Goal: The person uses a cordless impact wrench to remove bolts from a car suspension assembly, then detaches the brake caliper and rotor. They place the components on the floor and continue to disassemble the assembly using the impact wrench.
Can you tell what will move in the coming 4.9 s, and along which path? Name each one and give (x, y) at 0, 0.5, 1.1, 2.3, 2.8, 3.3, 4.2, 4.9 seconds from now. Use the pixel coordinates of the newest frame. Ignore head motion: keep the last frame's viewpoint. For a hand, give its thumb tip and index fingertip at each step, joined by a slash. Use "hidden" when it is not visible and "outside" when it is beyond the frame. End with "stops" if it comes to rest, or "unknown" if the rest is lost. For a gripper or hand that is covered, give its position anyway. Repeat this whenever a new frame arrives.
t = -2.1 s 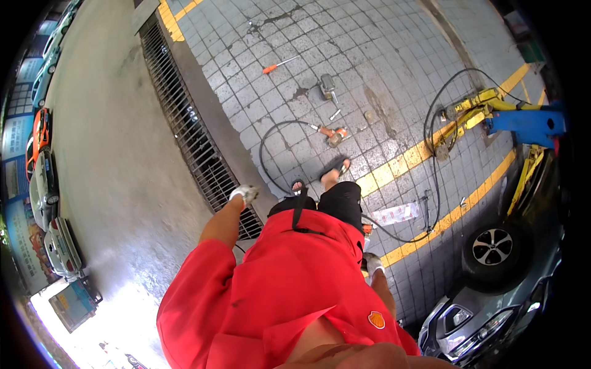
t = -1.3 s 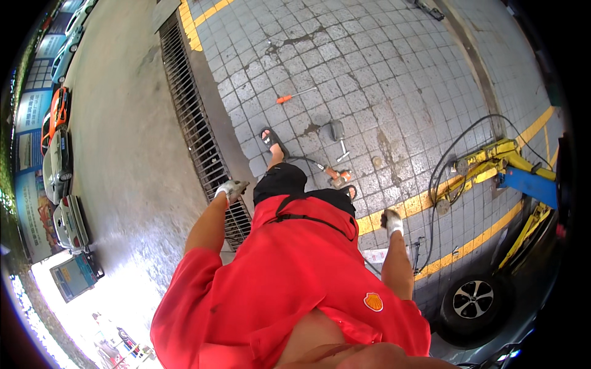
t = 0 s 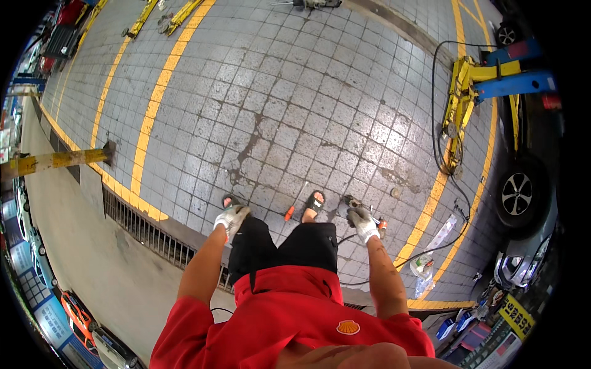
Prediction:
grey cordless impact wrench: (354, 204) (354, 204) (354, 204) (359, 212) (334, 223) (285, 233) (348, 301) (420, 333)
long chrome socket with red band: hidden hidden hidden (375, 222) (353, 213) (332, 217) (414, 326) (459, 301)
small chrome socket: (227, 173) (227, 173) hidden hidden hidden hidden hidden (461, 275)
left hand: (249, 210)/(245, 208) (211, 192)/(209, 187) (224, 173)/(222, 168) (298, 233)/(295, 232) (301, 225)/(299, 225) (289, 232)/(289, 226) (394, 322)/(401, 314) (484, 277)/(470, 285)
right hand: (350, 212)/(348, 213) (275, 234)/(276, 234) (269, 225)/(266, 227) (363, 208)/(359, 210) (333, 228)/(345, 229) (288, 257)/(309, 236) (365, 307)/(382, 300) (433, 327)/(441, 320)

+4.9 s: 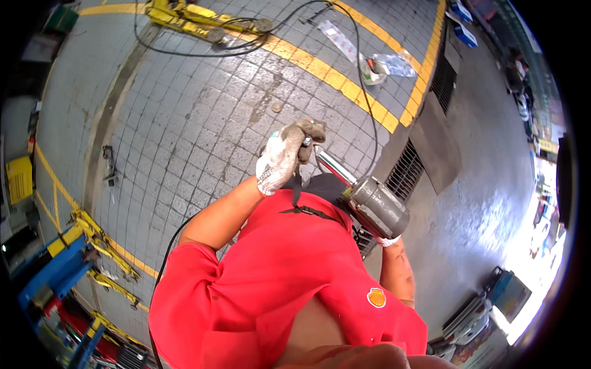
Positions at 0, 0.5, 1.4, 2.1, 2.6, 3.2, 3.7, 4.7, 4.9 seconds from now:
grey cordless impact wrench: (377, 207) (400, 164) (457, 97) (462, 56) (459, 59) (457, 22) outside (452, 3) (459, 4)
long chrome socket with red band: (335, 166) (385, 119) (444, 61) (449, 24) (449, 28) (438, 9) outside outside outside
left hand: (301, 124)/(319, 138) (395, 91)/(393, 104) (443, 40)/(441, 48) (447, 7)/(446, 12) (448, 13)/(444, 17) outside/(429, 3) outside outside outside
right hand: (359, 211)/(363, 188) (405, 145)/(394, 144) (455, 89)/(450, 82) (452, 41)/(450, 41) (456, 48)/(454, 41) (447, 22)/(446, 20) outside outside outside

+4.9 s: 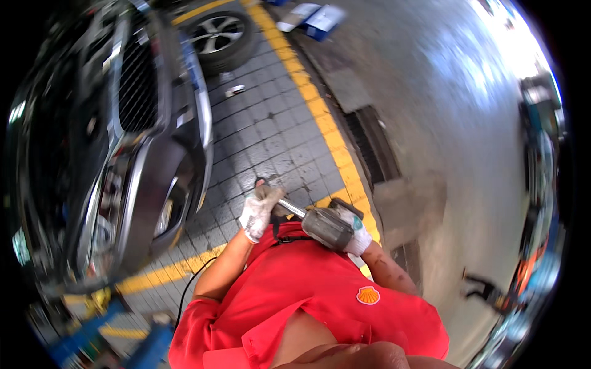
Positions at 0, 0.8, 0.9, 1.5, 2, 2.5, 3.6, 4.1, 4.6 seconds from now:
grey cordless impact wrench: (328, 227) (404, 180) (413, 187) (456, 232) (446, 295) (427, 342) outside outside outside
long chrome socket with red band: (292, 208) (399, 143) (410, 153) (463, 215) (456, 286) hidden hidden hidden hidden
left hand: (280, 191)/(280, 198) (398, 126)/(394, 128) (410, 135)/(405, 137) (468, 211)/(463, 213) (458, 288)/(452, 289) (443, 331)/(439, 331) (440, 336)/(442, 333) outside outside
right hand: (324, 236)/(318, 216) (412, 177)/(407, 167) (420, 185)/(414, 174) (456, 229)/(458, 230) (446, 295)/(447, 293) (428, 341)/(428, 339) outside outside outside

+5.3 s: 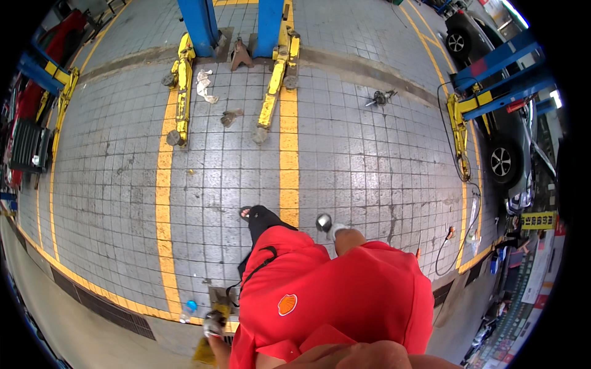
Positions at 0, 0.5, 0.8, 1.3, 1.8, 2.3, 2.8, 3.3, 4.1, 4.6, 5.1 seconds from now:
grey cordless impact wrench: (324, 223) (167, 151) (134, 165) (80, 137) (63, 130) (48, 121) (43, 115) (35, 116) (25, 118) (25, 123) (24, 124)
left hand: (218, 312)/(219, 311) (157, 289)/(160, 291) (91, 249)/(94, 252) (76, 237)/(79, 239) (42, 208)/(44, 209) (17, 158)/(19, 158) (15, 154)/(16, 153) (15, 154)/(16, 154) (14, 148)/(15, 149) (17, 141)/(17, 144) (19, 140)/(19, 143)
right hand: (328, 234)/(331, 232) (163, 156)/(165, 154) (138, 177)/(140, 177) (81, 144)/(81, 143) (62, 144)/(65, 144) (46, 126)/(49, 125) (41, 123)/(45, 120) (38, 120)/(40, 118) (25, 121)/(25, 121) (25, 125)/(26, 124) (23, 127)/(25, 126)

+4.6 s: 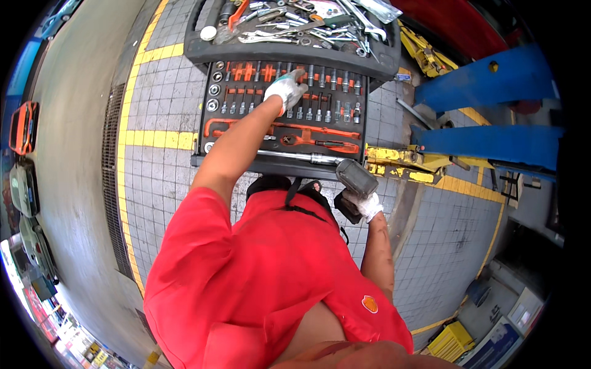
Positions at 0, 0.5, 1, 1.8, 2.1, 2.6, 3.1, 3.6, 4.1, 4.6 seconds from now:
grey cordless impact wrench: (356, 181) (352, 180) (350, 183) (363, 165) (382, 244) (377, 320) (330, 320) (348, 332) (367, 360) hidden
long chrome socket with red band: hidden hidden hidden (328, 130) (375, 191) (430, 301) (432, 332) (421, 352) (413, 364) outside
plain deep chrome socket: (310, 76) (310, 76) (310, 77) (347, 128) (396, 185) (433, 304) (436, 332) (419, 354) (410, 367) hidden
tool cart drawer with socket set: (283, 115) (283, 115) (283, 115) (291, 99) (313, 94) (313, 94) hidden hidden hidden hidden
left hand: (306, 87)/(299, 72) (315, 84)/(308, 66) (306, 80)/(298, 71) (344, 140)/(354, 117) (394, 182)/(405, 169) (440, 299)/(442, 300) (438, 330)/(435, 335) (423, 354)/(418, 355) (413, 366)/(411, 366) outside
right hand: (343, 195)/(347, 185) (336, 190)/(342, 180) (335, 192)/(340, 180) (345, 169)/(352, 162) (366, 238)/(372, 233) (375, 312)/(384, 311) (328, 318)/(324, 317) (354, 326)/(352, 327) (371, 359)/(366, 357) (372, 356)/(370, 354)

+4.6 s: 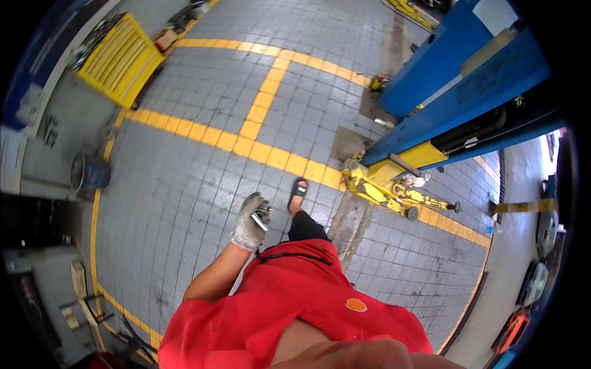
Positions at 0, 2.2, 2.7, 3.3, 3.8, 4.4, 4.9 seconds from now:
long chrome socket with red band: (260, 222) outside outside outside outside outside outside
left hand: (258, 200)/(258, 195) outside outside outside outside stops
right hand: (335, 282)/(336, 285) outside outside outside outside stops

